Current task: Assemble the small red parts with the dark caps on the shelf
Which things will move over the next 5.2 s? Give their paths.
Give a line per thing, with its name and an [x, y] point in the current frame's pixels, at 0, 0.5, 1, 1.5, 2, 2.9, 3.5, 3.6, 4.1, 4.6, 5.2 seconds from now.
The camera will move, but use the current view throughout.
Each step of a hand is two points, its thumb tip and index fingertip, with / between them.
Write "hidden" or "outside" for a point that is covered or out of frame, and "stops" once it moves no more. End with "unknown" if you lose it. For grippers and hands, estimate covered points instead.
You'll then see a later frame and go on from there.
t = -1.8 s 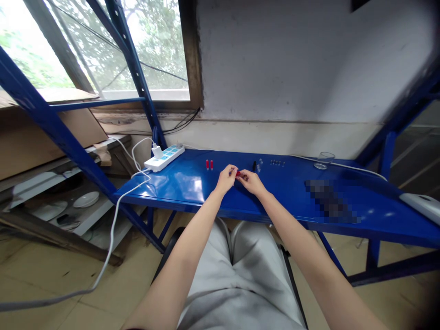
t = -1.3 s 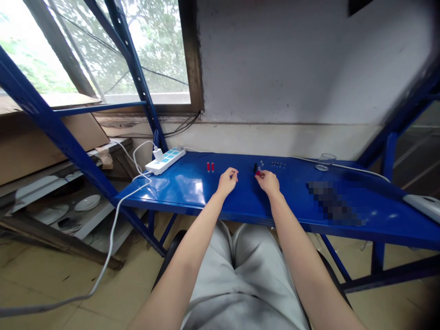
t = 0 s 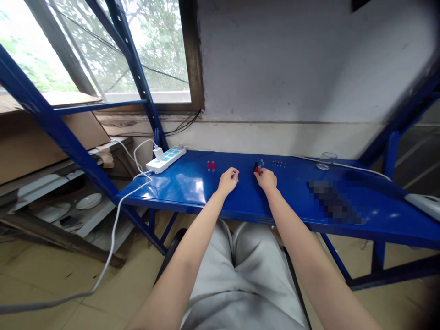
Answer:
small red cylindrical part: [213, 165] [213, 165] [213, 165] [213, 165] [213, 165] [222, 167] [228, 168] [229, 168] [236, 172] stops
left hand: [236, 175]/[239, 174] [236, 175]/[239, 174] [236, 175]/[239, 174] [234, 175]/[238, 173] [234, 175]/[238, 173] [218, 167]/[211, 160] [224, 167]/[227, 166] [225, 168]/[227, 167] [234, 171]/[234, 170] stops
right hand: [256, 173]/[258, 175] [264, 176]/[263, 174] [260, 174]/[261, 176] [259, 174]/[261, 176] [261, 175]/[263, 177] [245, 176]/[249, 183] [245, 176]/[246, 181] [245, 176]/[244, 177] [243, 173]/[242, 176] [244, 173]/[242, 172] [242, 175]/[241, 173]

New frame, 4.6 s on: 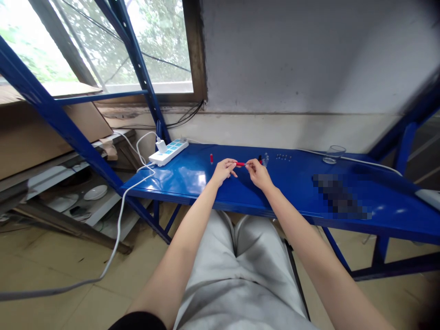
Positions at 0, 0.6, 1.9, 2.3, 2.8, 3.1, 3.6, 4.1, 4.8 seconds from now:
small red cylindrical part: [240, 164] [239, 164] [231, 161] [241, 166] [258, 164] stops
small red cylindrical part: [211, 158] [211, 158] [211, 158] [211, 158] [211, 158] [211, 158] [211, 158] [217, 158] [226, 157]
left hand: [237, 163]/[237, 162] [240, 165]/[239, 162] [234, 160]/[233, 163] [245, 168]/[243, 168] [260, 168]/[258, 170] [260, 169]/[258, 171] [262, 171]/[257, 171] [219, 148]/[219, 143] [221, 154]/[227, 156]
right hand: [247, 166]/[246, 165] [245, 168]/[244, 166] [262, 172]/[263, 174] [265, 170]/[266, 173] [265, 170]/[266, 172] [265, 170]/[266, 171] [265, 171]/[266, 171] [274, 162]/[274, 158] [258, 163]/[255, 159]

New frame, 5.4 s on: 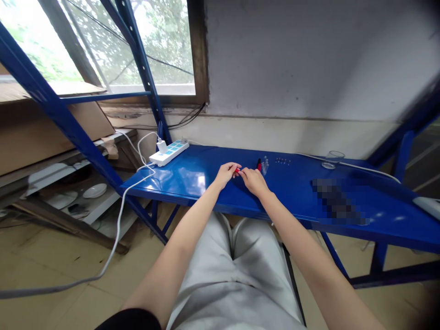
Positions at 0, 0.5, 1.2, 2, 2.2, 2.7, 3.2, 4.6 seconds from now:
small red cylindrical part: [237, 171] [236, 169] [233, 159] [258, 172] [257, 172] [258, 172] [257, 166] [257, 167]
small clear tube: hidden [241, 172] [247, 165] [264, 173] stops
left hand: [238, 164]/[241, 167] [236, 162]/[238, 165] [238, 160]/[238, 161] [260, 178]/[255, 180] [258, 178]/[255, 175] [255, 175]/[259, 172] [253, 166]/[254, 165] [254, 167]/[254, 164]
right hand: [240, 172]/[242, 175] [241, 173]/[240, 171] [252, 170]/[251, 170] [263, 178]/[264, 180] [263, 178]/[264, 180] [264, 178]/[264, 180] [262, 175]/[262, 176] [261, 176]/[261, 177]

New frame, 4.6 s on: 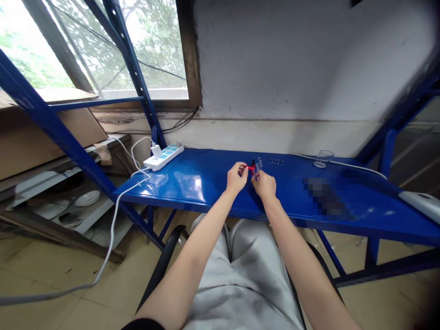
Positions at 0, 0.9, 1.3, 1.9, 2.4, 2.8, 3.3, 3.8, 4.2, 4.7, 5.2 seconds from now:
small red cylindrical part: [250, 169] [247, 167] [246, 167] [213, 161] [207, 164] stops
left hand: [247, 169]/[247, 166] [249, 169]/[247, 165] [252, 171]/[250, 173] [214, 167]/[212, 168] [208, 169]/[207, 171] [210, 169]/[203, 164] [248, 176]/[251, 163] [250, 174]/[250, 173] [242, 170]/[243, 170] stops
right hand: [255, 178]/[255, 178] [250, 173]/[250, 175] [251, 173]/[251, 174] [248, 174]/[245, 172] [263, 161]/[261, 159] [268, 173]/[267, 173] [260, 177]/[262, 176] [259, 176]/[261, 175] [259, 175]/[261, 175] stops

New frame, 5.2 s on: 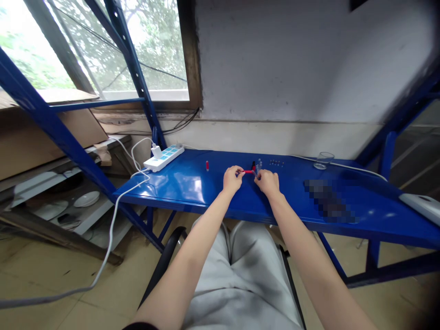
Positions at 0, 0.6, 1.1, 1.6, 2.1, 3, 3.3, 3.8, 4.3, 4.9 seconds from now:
small red cylindrical part: [250, 171] [250, 172] [252, 173] [251, 175] [241, 167] [212, 166] stops
left hand: [243, 173]/[243, 172] [242, 172]/[243, 172] [249, 178]/[252, 170] [248, 175]/[248, 174] [238, 164]/[239, 165] [211, 163]/[212, 162] [210, 163]/[211, 162] [226, 156]/[228, 153] [253, 176]/[257, 164] [250, 171]/[250, 172]
right hand: [258, 178]/[258, 179] [258, 178]/[258, 179] [256, 177]/[257, 178] [253, 178]/[252, 179] [250, 176]/[249, 176] [250, 177]/[248, 179] [249, 176]/[249, 179] [256, 176]/[257, 180] [260, 176]/[261, 178] [258, 174]/[260, 175]

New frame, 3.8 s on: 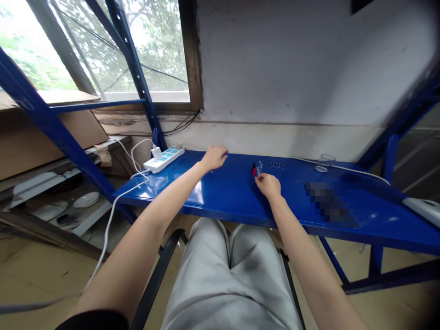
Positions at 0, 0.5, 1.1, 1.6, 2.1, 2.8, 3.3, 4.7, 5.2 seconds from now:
small red cylindrical part: [254, 171] [253, 173] [251, 174] [249, 175] [248, 174] [247, 172] [247, 172] [250, 177] [235, 162]
left hand: [226, 158]/[228, 155] [253, 178]/[258, 166] [250, 173]/[251, 174] [246, 174]/[246, 175] [245, 174]/[245, 175] [241, 172]/[242, 173] [242, 171]/[244, 172] [247, 176]/[247, 175] [233, 160]/[234, 161]

